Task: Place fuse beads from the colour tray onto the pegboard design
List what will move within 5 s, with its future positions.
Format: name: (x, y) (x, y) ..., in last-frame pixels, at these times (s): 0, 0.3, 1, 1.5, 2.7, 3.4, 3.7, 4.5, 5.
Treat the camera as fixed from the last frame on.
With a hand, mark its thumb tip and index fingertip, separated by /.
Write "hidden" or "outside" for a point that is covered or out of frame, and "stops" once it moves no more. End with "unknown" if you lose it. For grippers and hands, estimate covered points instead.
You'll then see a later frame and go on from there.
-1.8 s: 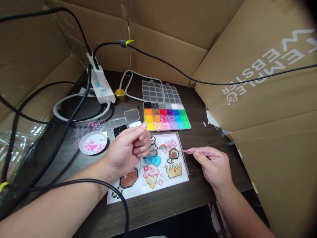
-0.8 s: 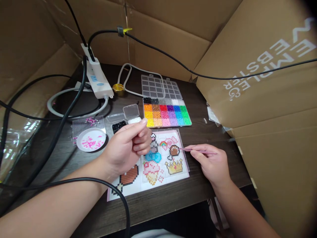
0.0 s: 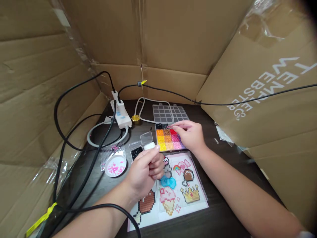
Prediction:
pink tweezers: (178, 127) (177, 131) (176, 132) (175, 132) (194, 128) (216, 170) stops
left hand: (160, 146)/(151, 164) (162, 146)/(152, 164) (162, 146)/(152, 164) (162, 147)/(152, 164) (162, 147)/(152, 165) (165, 148)/(153, 165) (166, 148)/(154, 165) (168, 148)/(155, 165) (168, 148)/(155, 165)
right hand: (174, 126)/(172, 127) (172, 130)/(171, 131) (171, 132)/(169, 131) (171, 131)/(169, 131) (184, 129)/(182, 128) (207, 173)/(207, 174) stops

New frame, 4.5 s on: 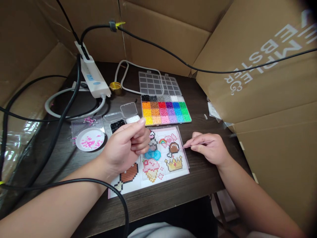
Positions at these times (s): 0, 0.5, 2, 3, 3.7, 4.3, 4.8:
pink tweezers: (198, 144) (197, 144) (201, 146) (198, 146) (198, 139) (167, 107) (165, 107)
left hand: (148, 120)/(133, 139) (149, 120)/(132, 139) (144, 119)/(128, 140) (146, 119)/(130, 140) (145, 120)/(129, 140) (140, 120)/(125, 141) (140, 120)/(125, 141)
right hand: (190, 147)/(190, 147) (190, 147)/(188, 147) (193, 146)/(193, 147) (189, 147)/(187, 147) (192, 139)/(191, 138) (160, 105)/(158, 104) (158, 106)/(156, 106)

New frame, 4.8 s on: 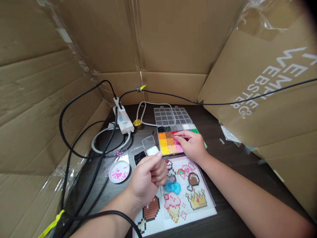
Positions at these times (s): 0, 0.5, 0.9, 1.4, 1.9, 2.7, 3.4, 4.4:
pink tweezers: (181, 136) (180, 136) (180, 136) (180, 136) (192, 134) (218, 175) (217, 174) (182, 131)
left hand: (162, 152)/(151, 172) (162, 154)/(151, 173) (163, 154)/(152, 173) (163, 154)/(152, 172) (164, 153)/(153, 172) (167, 154)/(154, 171) (169, 155)/(154, 172) (163, 153)/(152, 172)
right hand: (175, 136)/(173, 136) (175, 135)/(173, 136) (175, 135)/(173, 136) (175, 135)/(174, 136) (185, 133)/(183, 133) (210, 175)/(207, 174) (208, 175)/(206, 173) (178, 131)/(175, 131)

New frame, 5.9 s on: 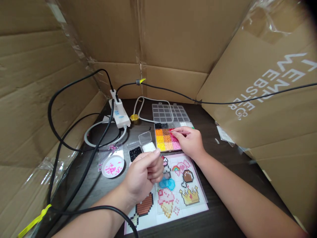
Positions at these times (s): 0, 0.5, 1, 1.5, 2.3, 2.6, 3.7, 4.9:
pink tweezers: (178, 133) (212, 165) (212, 172) stops
right hand: (173, 131)/(171, 132) (207, 163)/(205, 163) (203, 171)/(202, 171) stops

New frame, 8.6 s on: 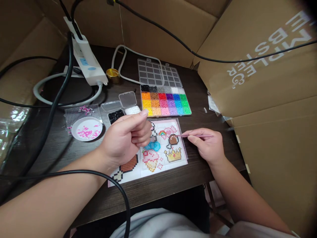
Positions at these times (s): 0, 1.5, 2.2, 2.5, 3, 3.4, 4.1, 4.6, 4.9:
pink tweezers: (195, 136) (199, 119) (165, 95) (166, 96) (166, 95) stops
left hand: (151, 111)/(130, 132) (146, 111)/(128, 133) stops
right hand: (187, 136)/(187, 136) (192, 118)/(190, 116) (160, 94)/(157, 93) (161, 95)/(157, 95) (161, 94)/(158, 94) (161, 94)/(158, 94) (160, 94)/(158, 95) (160, 94)/(157, 95) (162, 92)/(159, 92)

